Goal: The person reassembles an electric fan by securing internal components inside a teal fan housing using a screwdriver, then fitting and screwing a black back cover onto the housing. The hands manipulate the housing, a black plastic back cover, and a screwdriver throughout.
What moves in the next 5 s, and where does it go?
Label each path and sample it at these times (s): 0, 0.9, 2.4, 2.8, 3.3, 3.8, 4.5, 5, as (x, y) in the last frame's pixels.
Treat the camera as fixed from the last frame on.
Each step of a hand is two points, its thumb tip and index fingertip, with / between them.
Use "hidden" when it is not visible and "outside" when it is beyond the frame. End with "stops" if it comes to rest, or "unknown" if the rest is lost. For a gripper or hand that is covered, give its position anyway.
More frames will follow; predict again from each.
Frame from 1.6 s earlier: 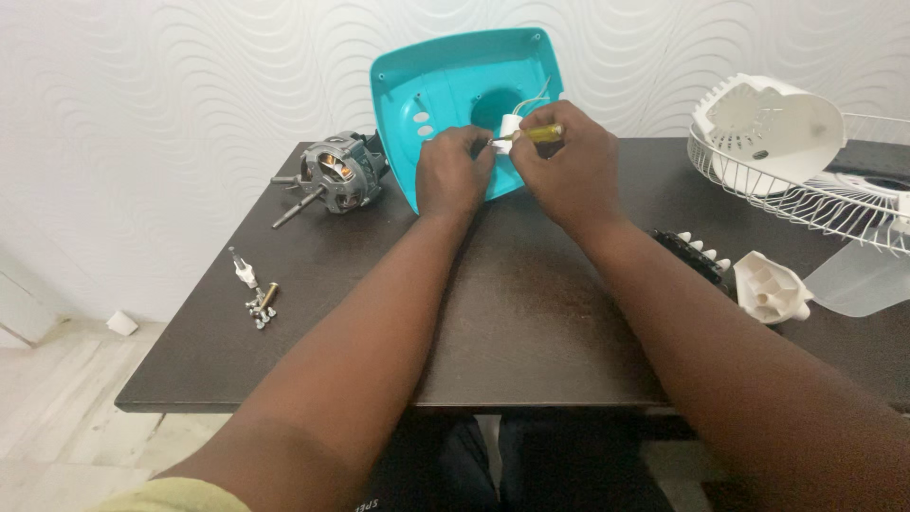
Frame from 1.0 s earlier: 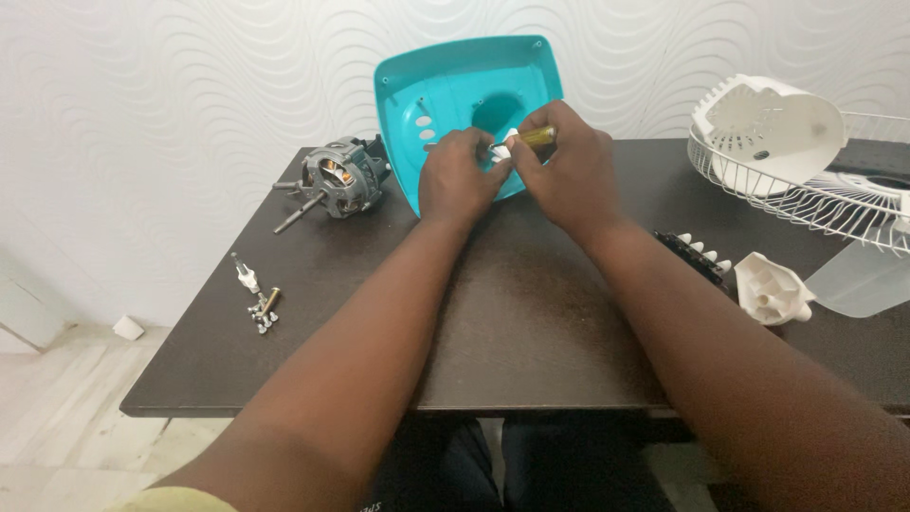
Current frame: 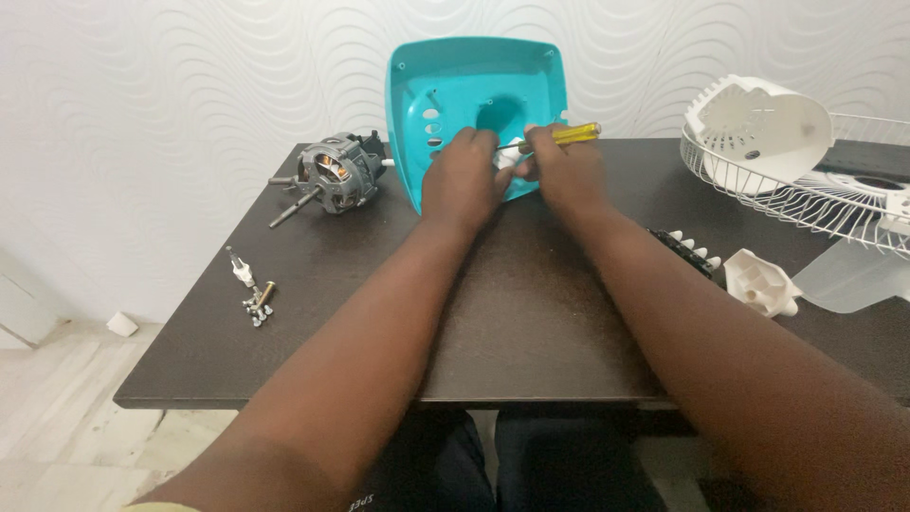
yellow-handled screwdriver: (557, 137) (558, 143) (522, 159) (533, 159) (532, 158) (518, 158) (518, 158) (528, 161)
left hand: (508, 171)/(491, 153) (429, 120)/(372, 97) (426, 124)/(409, 122) (428, 124)/(410, 117) (429, 121)/(413, 118) (436, 124)/(421, 118) stops
right hand: (533, 128)/(526, 143) (534, 145)/(526, 160) (535, 167)/(532, 159) (528, 166)/(538, 149) (523, 163)/(528, 148) (517, 169)/(531, 168) (527, 155)/(519, 180) (520, 164)/(525, 155)

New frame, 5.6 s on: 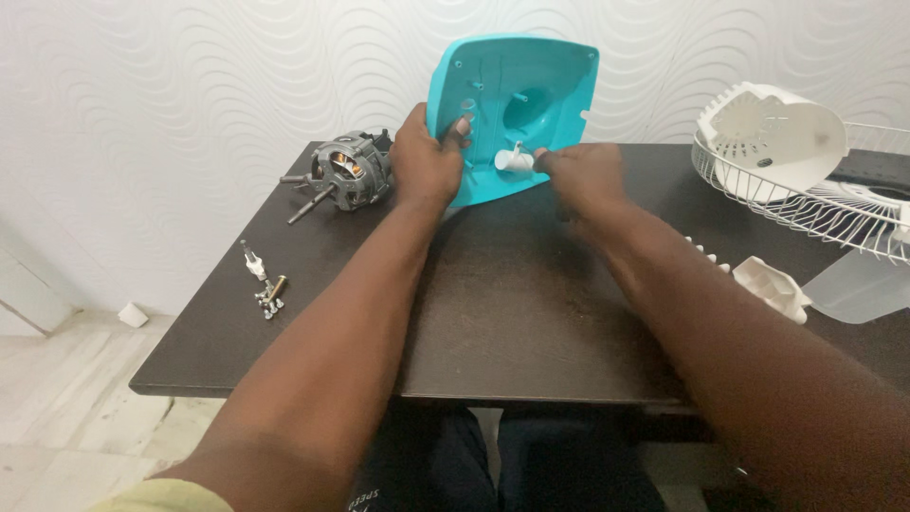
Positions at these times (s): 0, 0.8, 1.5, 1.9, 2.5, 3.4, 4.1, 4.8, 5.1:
yellow-handled screwdriver: (551, 153) (559, 145) (589, 114) (589, 119) (550, 155) (549, 154) (542, 151) (541, 168) (566, 136)
white cylindrical capacitor with wires: (513, 161) (517, 162) (545, 126) (543, 126) (517, 115) (517, 115) (517, 115) (517, 115) (523, 157)
right hand: (539, 154)/(542, 170) (513, 167)/(558, 181) (557, 149)/(578, 148) (567, 125)/(581, 146) (541, 163)/(549, 146) (543, 161)/(548, 142) (536, 157)/(544, 156) (539, 150)/(531, 170) (530, 156)/(542, 169)

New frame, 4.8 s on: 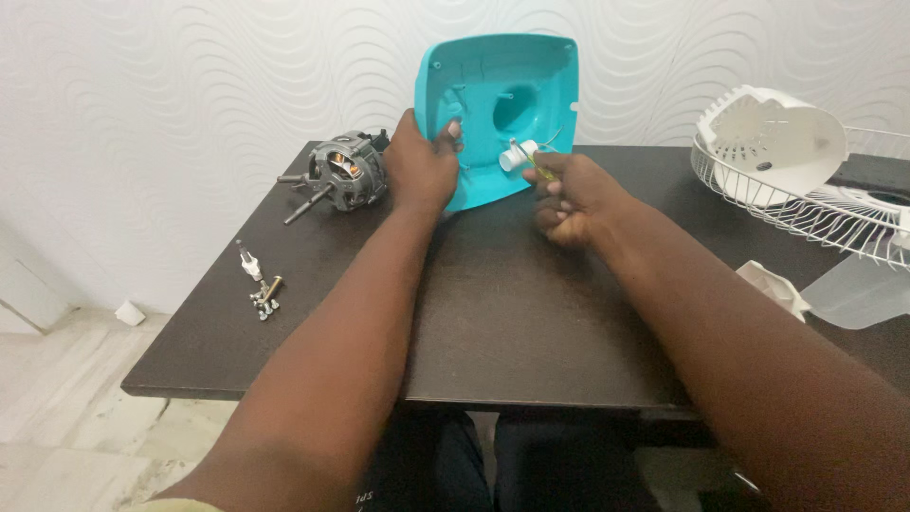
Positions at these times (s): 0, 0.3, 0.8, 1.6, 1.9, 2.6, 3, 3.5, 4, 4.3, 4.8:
teal fan base housing: (496, 119) (500, 120) (508, 123) (514, 126) (514, 126) (518, 127) (519, 128) (518, 127) (517, 127) (526, 128) (529, 130)
yellow-handled screwdriver: (540, 171) (565, 139) (575, 130) (576, 113) (580, 121) (609, 158) (591, 155) (583, 179) (556, 142) (571, 124) (537, 149)
white cylindrical capacitor with wires: (518, 155) (522, 160) (530, 163) (539, 129) stops
black switch block with white buttons: (706, 258) (706, 258) (706, 258) (706, 258) (706, 258) (706, 258) (706, 258) (610, 233) (528, 213) (511, 178) (498, 209)
left hand: (454, 124)/(435, 125) (456, 129)/(440, 128) (465, 128)/(448, 126) (467, 131)/(453, 129) (463, 129)/(454, 129) (455, 124)/(456, 132) (454, 127)/(456, 136) (451, 126)/(453, 137) (450, 125)/(457, 137) (458, 127)/(471, 136) (460, 130)/(471, 140)
right hand: (539, 153)/(530, 173) (529, 158)/(542, 171) (532, 169)/(557, 165) (539, 153)/(566, 137) (556, 136)/(574, 161) (601, 215)/(618, 197) (577, 183)/(596, 188) (569, 212)/(593, 197) (518, 183)/(540, 184) (531, 150)/(532, 142) (508, 189)/(532, 176)

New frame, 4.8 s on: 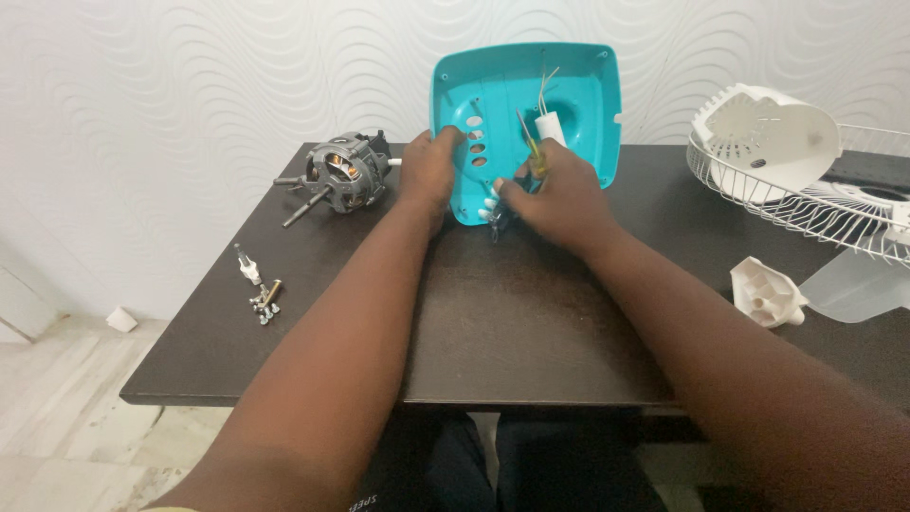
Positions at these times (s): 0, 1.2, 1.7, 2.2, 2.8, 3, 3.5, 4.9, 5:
yellow-handled screwdriver: (533, 149) (516, 163) (509, 168) (505, 169) (526, 155) (540, 145) (545, 140) (526, 144) (526, 143)
black switch block with white buttons: (498, 209) (492, 213) (492, 217) (488, 210) (500, 192) (509, 168) (509, 138) (482, 135) (485, 134)
right hand: (504, 190)/(528, 177) (497, 187)/(526, 198) (489, 194)/(523, 201) (477, 213)/(511, 212) (500, 193)/(521, 186) (504, 172)/(538, 172) (493, 160)/(525, 145) (478, 167)/(523, 174) (479, 165)/(522, 172)

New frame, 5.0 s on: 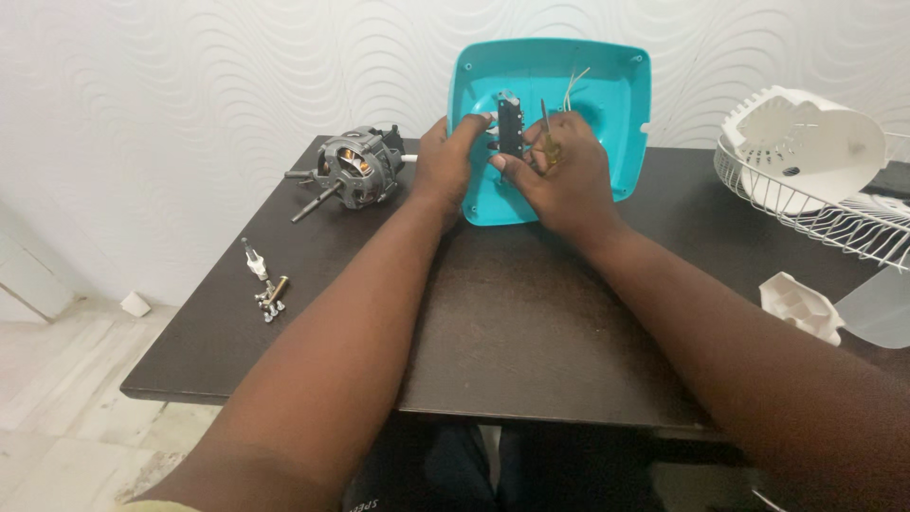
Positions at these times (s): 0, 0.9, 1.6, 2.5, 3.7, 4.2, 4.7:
yellow-handled screwdriver: (549, 142) (550, 140) (545, 146) (536, 155) (546, 144) (546, 149) (530, 161)
left hand: (483, 114)/(492, 122) (500, 113)/(498, 115) (499, 114)/(494, 118) (487, 110)/(480, 118) (496, 144)/(488, 132) (501, 148)/(494, 132) (500, 150)/(491, 134)
right hand: (498, 164)/(543, 173) (502, 158)/(531, 164) (504, 159)/(534, 164) (504, 184)/(533, 189) (512, 181)/(527, 183) (511, 168)/(526, 182) (505, 170)/(519, 160)

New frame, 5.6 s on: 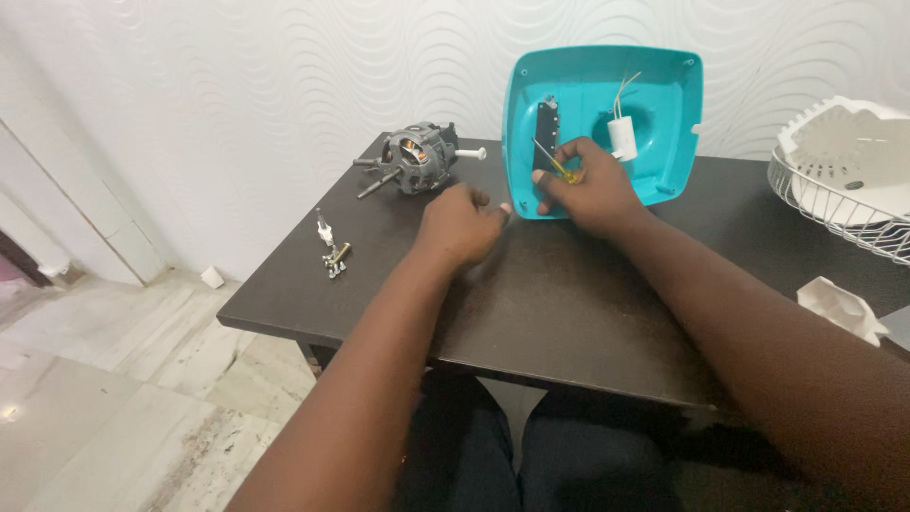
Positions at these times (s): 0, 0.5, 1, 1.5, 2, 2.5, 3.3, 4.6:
yellow-handled screwdriver: (560, 168) (569, 164) (563, 162) (568, 159) (581, 145) stops
left hand: (505, 211)/(479, 202) (530, 157)/(516, 136) (532, 153)/(519, 150) (535, 151)/(528, 143) (535, 148)/(533, 150) (537, 152)/(536, 152) (540, 164)/(525, 151) (537, 195)/(502, 194)
right hand: (537, 177)/(554, 167) (545, 171)/(558, 161) (543, 171)/(561, 161) (545, 168)/(555, 162) (553, 154)/(554, 165) stops

